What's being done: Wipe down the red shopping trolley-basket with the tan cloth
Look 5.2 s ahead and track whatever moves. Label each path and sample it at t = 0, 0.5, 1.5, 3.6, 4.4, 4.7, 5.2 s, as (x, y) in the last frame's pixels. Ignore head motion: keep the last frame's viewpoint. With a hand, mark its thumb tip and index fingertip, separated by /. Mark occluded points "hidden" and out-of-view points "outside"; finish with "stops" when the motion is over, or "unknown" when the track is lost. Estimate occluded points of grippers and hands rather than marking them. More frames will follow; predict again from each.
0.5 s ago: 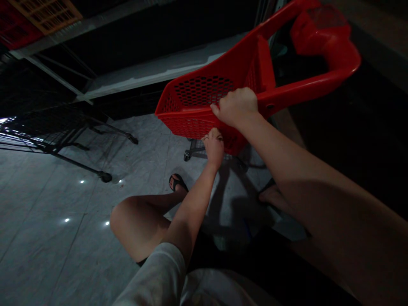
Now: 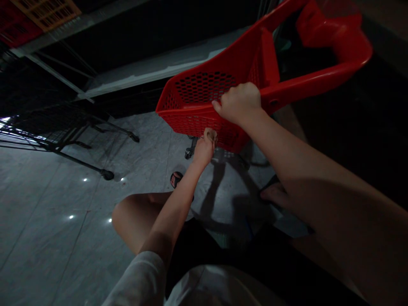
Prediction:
red shopping trolley-basket: (231, 83) (230, 82) (233, 93) (225, 99) (214, 99) (216, 97) (212, 99)
tan cloth: (210, 136) (212, 136) (227, 139) (253, 131) (239, 136) (207, 173) (237, 134)
left hand: (212, 141)/(215, 136) (206, 133)/(212, 128) (218, 148)/(225, 142) (231, 138)/(230, 131) (228, 126)/(228, 125) (230, 124)/(229, 125) (227, 126)/(227, 127)
right hand: (209, 100)/(222, 101) (208, 99)/(220, 101) (233, 98)/(239, 109) (245, 140)/(247, 127) (232, 142)/(235, 129) (201, 185)/(199, 171) (226, 147)/(227, 134)

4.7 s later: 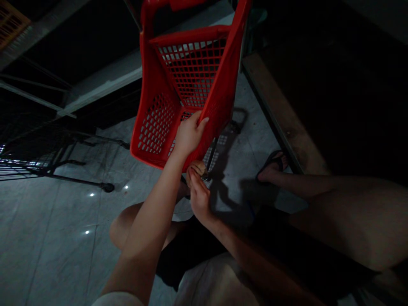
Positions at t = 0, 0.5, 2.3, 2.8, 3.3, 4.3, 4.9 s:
red shopping trolley-basket: (188, 89) (184, 92) (183, 88) (187, 86) (180, 88) (171, 97) (180, 91)
tan cloth: (196, 170) (221, 124) (197, 161) (207, 161) (209, 166) hidden (222, 140)
left hand: (209, 116)/(209, 116) (206, 118)/(207, 118) (200, 115)/(208, 96) (210, 109)/(221, 86) (214, 101)/(219, 83) (156, 160)/(155, 161) (183, 153)/(183, 153)
right hand: (193, 183)/(187, 170) (213, 139)/(212, 125) (201, 164)/(202, 151) (197, 174)/(199, 155) (209, 165)/(211, 150) unknown

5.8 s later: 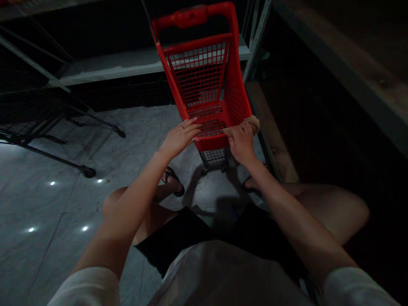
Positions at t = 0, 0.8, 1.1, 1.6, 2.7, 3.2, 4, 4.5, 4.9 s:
red shopping trolley-basket: (205, 85) (202, 83) (201, 79) (202, 82) (204, 83) (206, 86) (214, 90) (210, 96) (211, 97)
tan cloth: (245, 127) (236, 131) (225, 134) (217, 139) (212, 124) (188, 125) (179, 102) (177, 94) (170, 57)
left hand: (198, 139)/(203, 132) (198, 137)/(204, 125) (197, 136)/(204, 126) (203, 144)/(208, 136) (208, 132)/(214, 115) (190, 149)/(198, 135) (185, 124)/(186, 99) (177, 100)/(181, 84) (171, 66)/(171, 48)
right hand: (225, 136)/(222, 131) (241, 130)/(234, 129) (208, 142)/(203, 134) (228, 138)/(226, 133) (207, 114)/(206, 119) (219, 138)/(223, 140) (215, 143)/(223, 146) (208, 148)/(214, 150) (210, 149)/(212, 153)

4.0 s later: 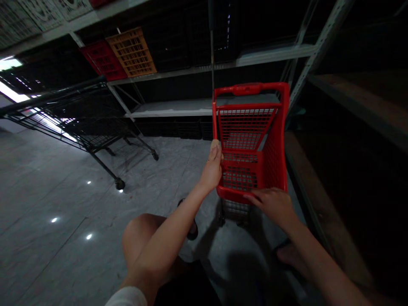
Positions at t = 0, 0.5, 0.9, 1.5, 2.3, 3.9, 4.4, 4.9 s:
red shopping trolley-basket: (250, 143) (246, 147) (246, 148) (247, 143) (244, 143) (237, 133) (234, 134) (238, 137)
tan cloth: (215, 147) (215, 139) (214, 112) (217, 147) (214, 157) (213, 178) (206, 172) (200, 167)
left hand: (217, 166)/(222, 146) (213, 144)/(219, 132) (214, 118)/(217, 106) (214, 155)/(222, 145) (208, 167)/(211, 155) (226, 185)/(224, 173) unknown
right hand: (246, 193)/(254, 198) (237, 196)/(243, 200) (239, 199)/(240, 203) (246, 195)/(251, 199) (240, 192)/(245, 192) (237, 162)/(242, 163) (210, 172)/(209, 169) (214, 177)/(211, 165)

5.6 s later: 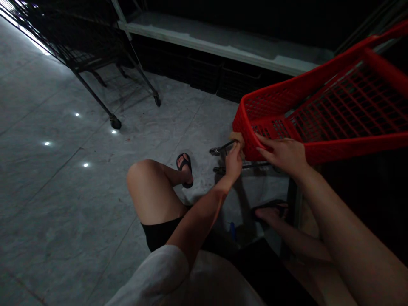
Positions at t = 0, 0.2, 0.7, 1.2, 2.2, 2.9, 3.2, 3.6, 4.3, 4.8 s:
red shopping trolley-basket: (325, 112) (331, 116) (336, 118) (332, 115) (325, 114) (340, 118) (345, 118) (356, 137) (350, 144) (292, 121)
tan cloth: (237, 139) (243, 136) (226, 135) (242, 144) (237, 123) (243, 123) (248, 150) (219, 129) (261, 139) (275, 147)
left hand: (237, 154)/(243, 143) (246, 149)/(249, 135) (230, 133)/(231, 135) (245, 145)/(243, 132) (236, 133)/(241, 119) (238, 136)/(245, 119) (249, 162)/(253, 148) (216, 137)/(223, 122) (254, 150)/(268, 155) (275, 173)/(276, 169)
right hand: (258, 148)/(257, 135) (261, 151)/(260, 137) (262, 151)/(260, 138) (262, 150)/(259, 137) (263, 152)/(261, 141) (265, 153)/(262, 141) (262, 154)/(261, 144) (273, 178)/(263, 168) (303, 203)/(286, 205) (302, 167)/(300, 171)

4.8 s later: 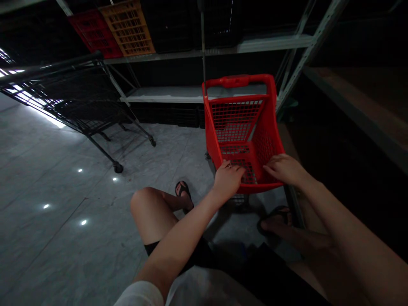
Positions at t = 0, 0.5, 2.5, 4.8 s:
red shopping trolley-basket: (242, 136) (225, 133) (237, 139) hidden
tan cloth: (233, 156) (243, 160) hidden (209, 145)
left hand: (242, 174)/(244, 172) (230, 160)/(230, 146) unknown
right hand: (264, 166)/(267, 170) (259, 158)/(262, 164) (245, 167)/(238, 163) unknown

